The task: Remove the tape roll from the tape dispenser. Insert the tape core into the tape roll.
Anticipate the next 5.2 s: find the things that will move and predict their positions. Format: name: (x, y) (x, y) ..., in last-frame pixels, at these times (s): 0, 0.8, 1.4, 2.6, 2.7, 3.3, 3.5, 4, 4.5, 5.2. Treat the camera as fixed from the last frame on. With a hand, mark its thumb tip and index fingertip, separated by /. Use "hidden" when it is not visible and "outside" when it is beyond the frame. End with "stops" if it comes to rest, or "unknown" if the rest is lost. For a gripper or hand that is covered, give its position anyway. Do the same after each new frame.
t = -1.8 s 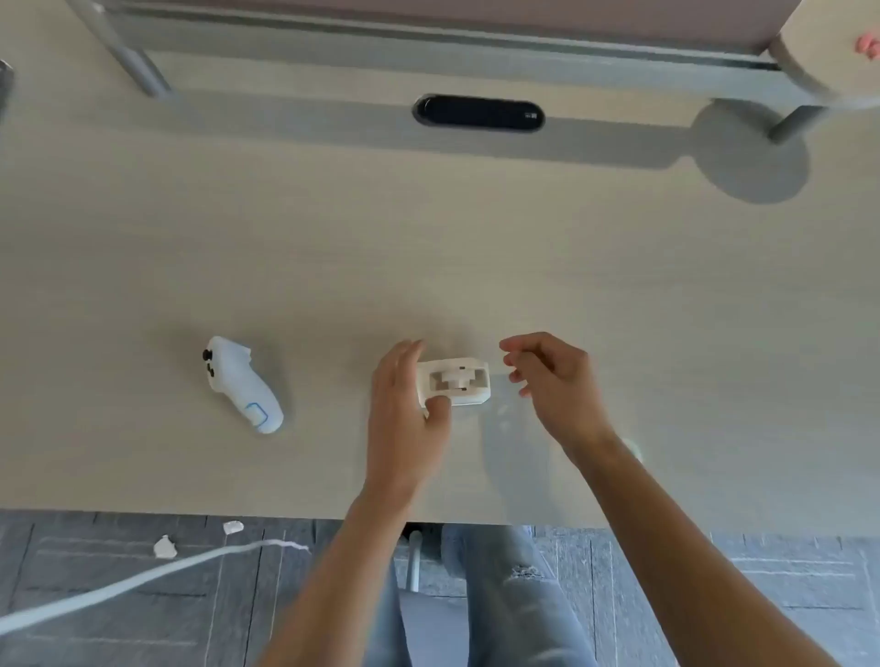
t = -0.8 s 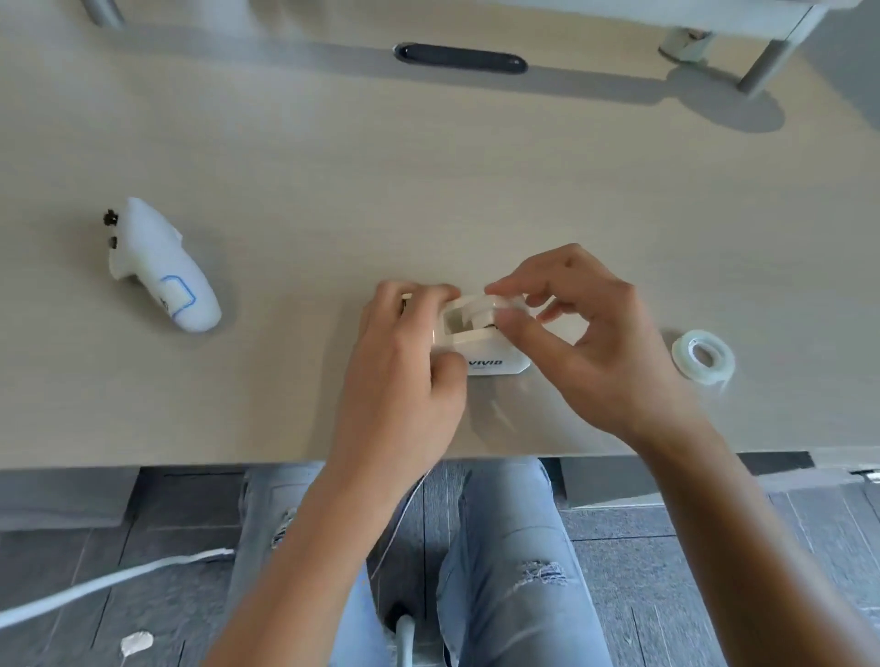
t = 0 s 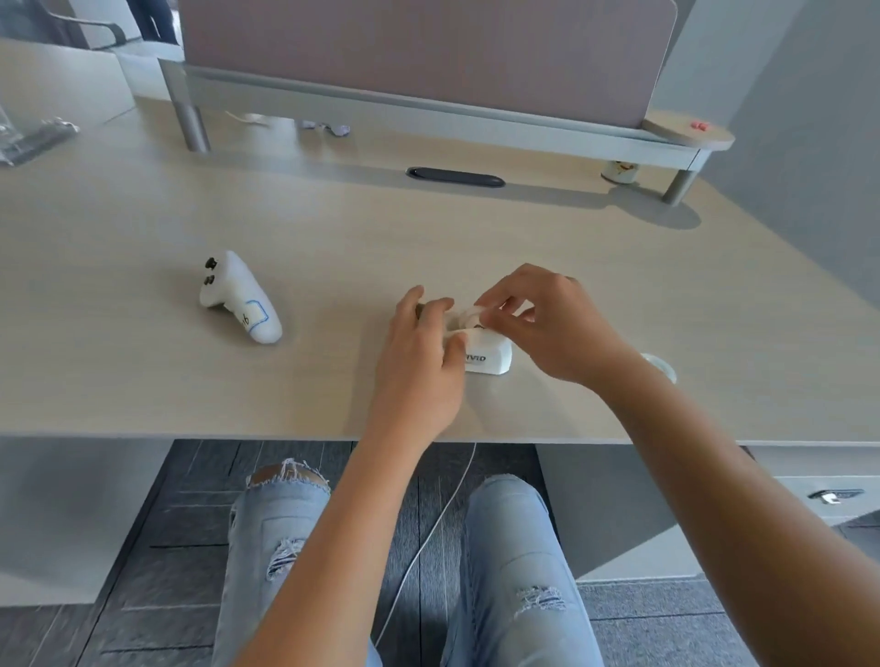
white empty tape ring: (469, 318) (498, 256) (565, 294) (575, 338) (568, 343) (612, 362) (608, 368) hidden hidden hidden
small white plastic tape core: (473, 323) (497, 259) (564, 294) (588, 366) (588, 364) (665, 343) (699, 347) (730, 361) (754, 340) (714, 327)
clear tape roll: (660, 367) (660, 367) (660, 367) (660, 367) (660, 367) (660, 367) (660, 367) (648, 375) (681, 329) (652, 321)
left hand: (453, 335)/(447, 308) (457, 270)/(454, 247) (555, 295)/(549, 293) (552, 335)/(560, 324) (543, 338)/(546, 327) (587, 348)/(591, 347) (585, 355)/(584, 357) (659, 387)/(637, 364) (687, 359)/(679, 312) (649, 318)/(658, 303)
right hand: (488, 310)/(480, 309) (520, 249)/(507, 246) (581, 307)/(572, 276) (594, 367)/(590, 357) (591, 365)/(589, 357) (662, 343)/(664, 342) (699, 346)/(702, 348) (734, 360)/(731, 353) (761, 346)/(756, 334) (730, 333)/(726, 317)

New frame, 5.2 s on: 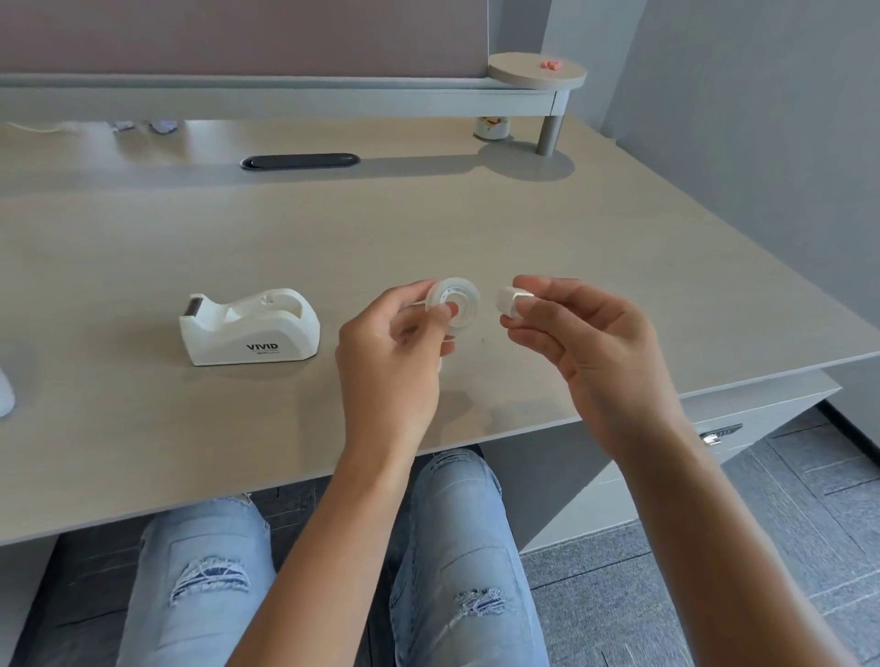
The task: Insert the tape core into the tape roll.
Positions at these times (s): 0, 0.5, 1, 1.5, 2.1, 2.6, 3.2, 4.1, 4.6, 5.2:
small white plastic tape core: (513, 301) (432, 308) (415, 314) (414, 309) (428, 317) (418, 313) (415, 325) (421, 323) (417, 318) (408, 319)
clear tape roll: (452, 305) (413, 308) (398, 312) (397, 309) (416, 316) (402, 311) (404, 322) (410, 324) (408, 316) (403, 320)
left hand: (438, 305)/(445, 286) (413, 309)/(417, 290) (391, 320)/(403, 293) (388, 313)/(404, 293) (407, 323)/(409, 297) (393, 324)/(397, 296) (392, 331)/(396, 305) (423, 332)/(405, 282) (410, 330)/(399, 289) (400, 325)/(393, 297)
right hand: (526, 306)/(522, 288) (442, 313)/(440, 299) (431, 317)/(430, 302) (430, 313)/(425, 299) (441, 322)/(441, 308) (432, 325)/(436, 304) (439, 330)/(435, 318) (442, 313)/(439, 310) (437, 320)/(435, 296) (422, 321)/(429, 300)

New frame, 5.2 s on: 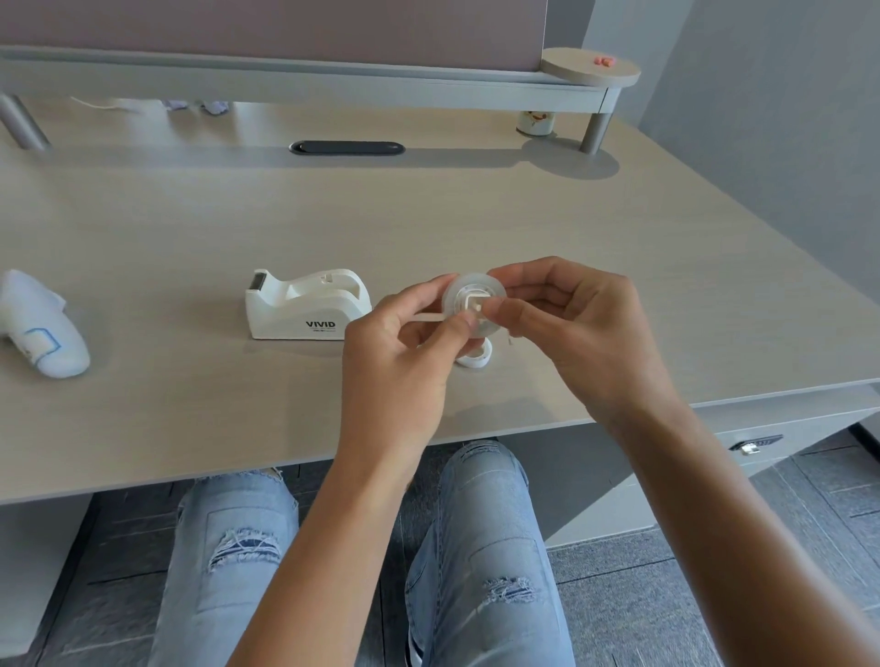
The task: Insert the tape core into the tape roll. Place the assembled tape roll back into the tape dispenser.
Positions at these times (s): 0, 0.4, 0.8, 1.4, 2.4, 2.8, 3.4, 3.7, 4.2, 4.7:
small white plastic tape core: (476, 304) (466, 304) (462, 306) (462, 318) (428, 312) (378, 312) (357, 293) (350, 256) (327, 281) (321, 281)
clear tape roll: (474, 304) (465, 305) (461, 308) (462, 317) (429, 304) (383, 314) (355, 289) (351, 252) (326, 272) (319, 273)
left hand: (468, 309)/(461, 282) (458, 300)/(460, 278) (453, 302)/(456, 287) (448, 318)/(459, 308) (407, 305)/(410, 281) (357, 310)/(363, 301) (311, 306)/(316, 293) (295, 314)/(251, 268) (314, 318)/(263, 261) (306, 319)/(256, 257)
right hand: (490, 307)/(496, 286) (481, 307)/(488, 282) (476, 304)/(482, 285) (483, 316)/(472, 310) (448, 313)/(447, 293) (409, 345)/(387, 292) (370, 293)/(367, 281) (354, 256)/(357, 248) (337, 281)/(329, 267) (330, 281)/(323, 268)

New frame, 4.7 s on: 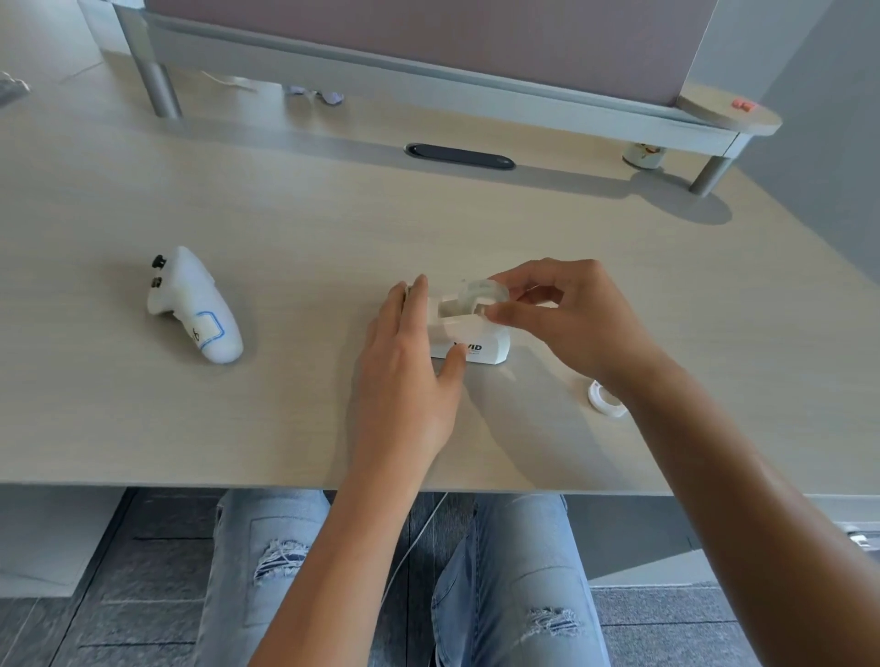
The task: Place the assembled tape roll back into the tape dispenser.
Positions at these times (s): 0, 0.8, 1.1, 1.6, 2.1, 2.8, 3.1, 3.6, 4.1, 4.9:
left hand: (456, 341)/(417, 271) (449, 335)/(402, 268) (443, 334)/(403, 268) (442, 330)/(405, 273) (441, 329)/(404, 273) (440, 332)/(404, 273) (440, 334)/(405, 276) (440, 334)/(404, 274) (435, 308)/(429, 303) (451, 265)/(446, 288)

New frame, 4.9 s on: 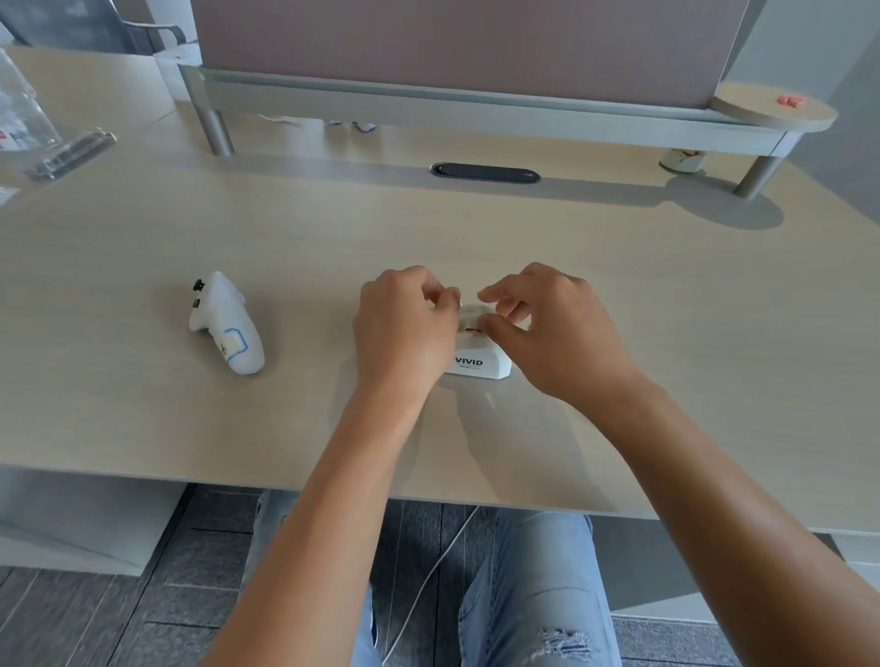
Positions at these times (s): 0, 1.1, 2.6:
left hand: (449, 284)/(445, 306) (354, 287)/(368, 301) (393, 349)/(405, 319)

